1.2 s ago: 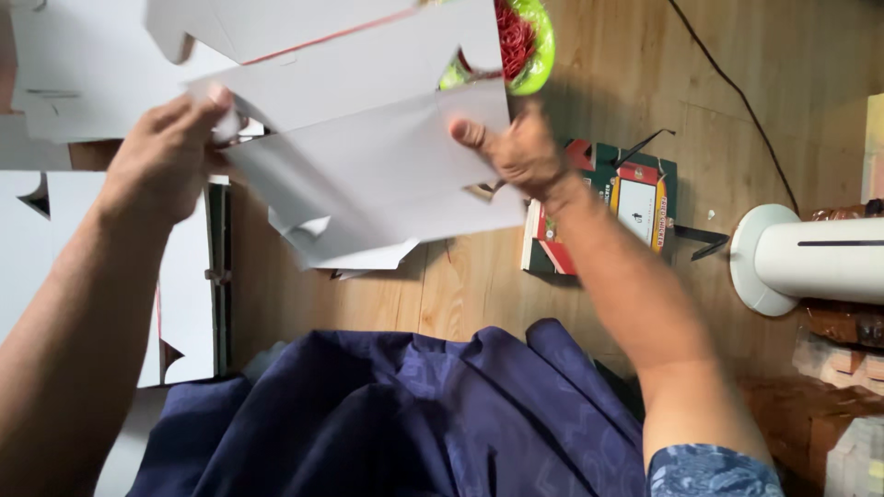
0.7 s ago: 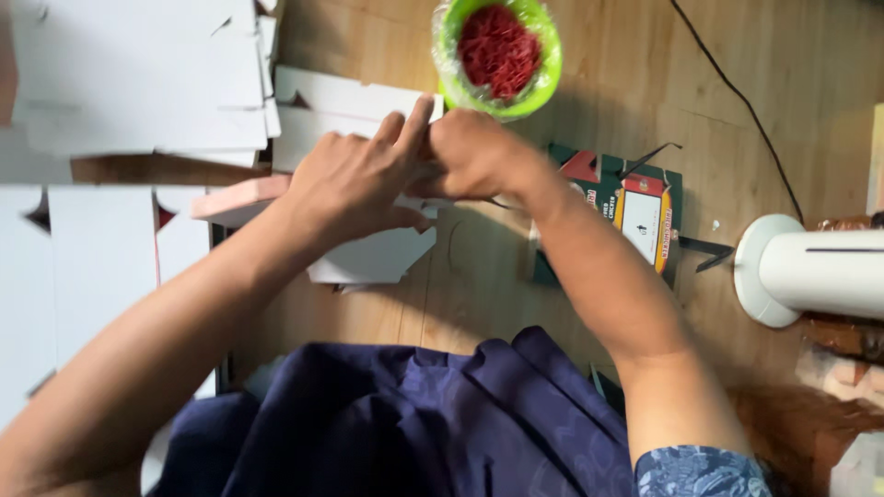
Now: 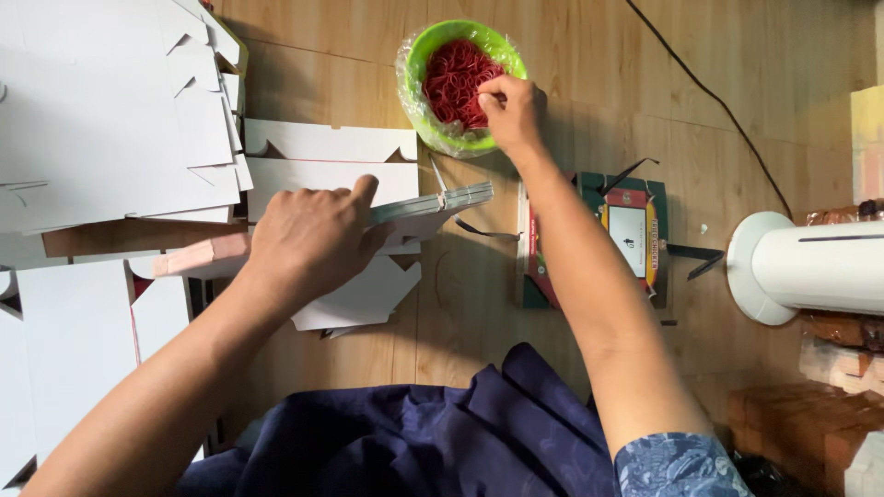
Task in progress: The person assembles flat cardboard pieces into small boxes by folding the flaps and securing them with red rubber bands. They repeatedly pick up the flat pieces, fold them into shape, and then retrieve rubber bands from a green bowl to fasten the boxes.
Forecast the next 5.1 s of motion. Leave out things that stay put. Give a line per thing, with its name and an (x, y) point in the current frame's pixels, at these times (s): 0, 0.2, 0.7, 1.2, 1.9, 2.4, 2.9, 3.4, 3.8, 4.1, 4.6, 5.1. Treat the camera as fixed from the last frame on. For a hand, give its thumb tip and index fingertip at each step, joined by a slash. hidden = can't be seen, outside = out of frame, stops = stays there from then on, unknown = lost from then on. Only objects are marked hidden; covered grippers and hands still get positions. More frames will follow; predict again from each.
stack of flat fried chicken box blanks: (338, 228) (334, 223) (322, 229) (331, 224) (331, 231) (337, 229) (343, 219) (352, 213) (373, 243) (353, 242) (344, 254) (352, 255)
red rubber band: hidden (489, 94) (380, 167) (427, 183) hidden hidden hidden hidden hidden hidden hidden hidden
left hand: (387, 227)/(354, 208) (395, 227)/(378, 169) (389, 183)/(383, 166) (359, 169)/(352, 176) (390, 226)/(360, 212) (384, 231)/(361, 223) (294, 214)/(272, 231) (272, 215)/(277, 216) (314, 300)/(354, 278) (308, 327)/(347, 292) (332, 279)/(268, 220) (327, 270)/(269, 223)
right hand: (481, 94)/(482, 88) (492, 94)/(493, 87) (391, 165)/(391, 162) (578, 146)/(562, 187) (445, 223)/(442, 173) (457, 223)/(457, 184) (470, 212)/(468, 191) (557, 132)/(482, 171) (476, 230)/(466, 197) (444, 257)/(453, 233) (353, 259)/(336, 219) (374, 281)/(366, 233)

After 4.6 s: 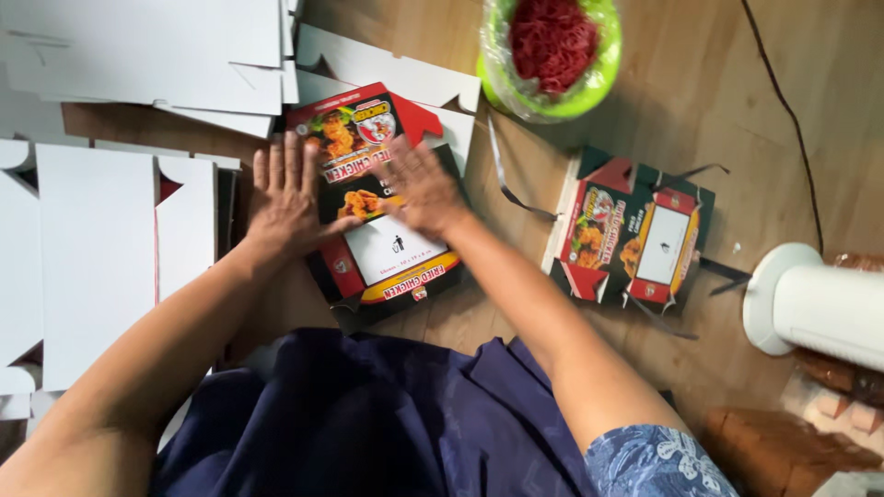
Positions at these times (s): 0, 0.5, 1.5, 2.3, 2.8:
stack of flat fried chicken box blanks: (376, 196) (382, 199) (404, 200) (235, 146) (13, 218)
left hand: (359, 219)/(307, 141) (354, 209)/(305, 145) (353, 326)/(340, 334) (197, 261)/(219, 243) (76, 308)/(113, 332)
right hand: (381, 203)/(375, 158) (398, 232)/(402, 180) (485, 214)/(485, 221) (397, 148)/(378, 118) (115, 131)/(106, 113)

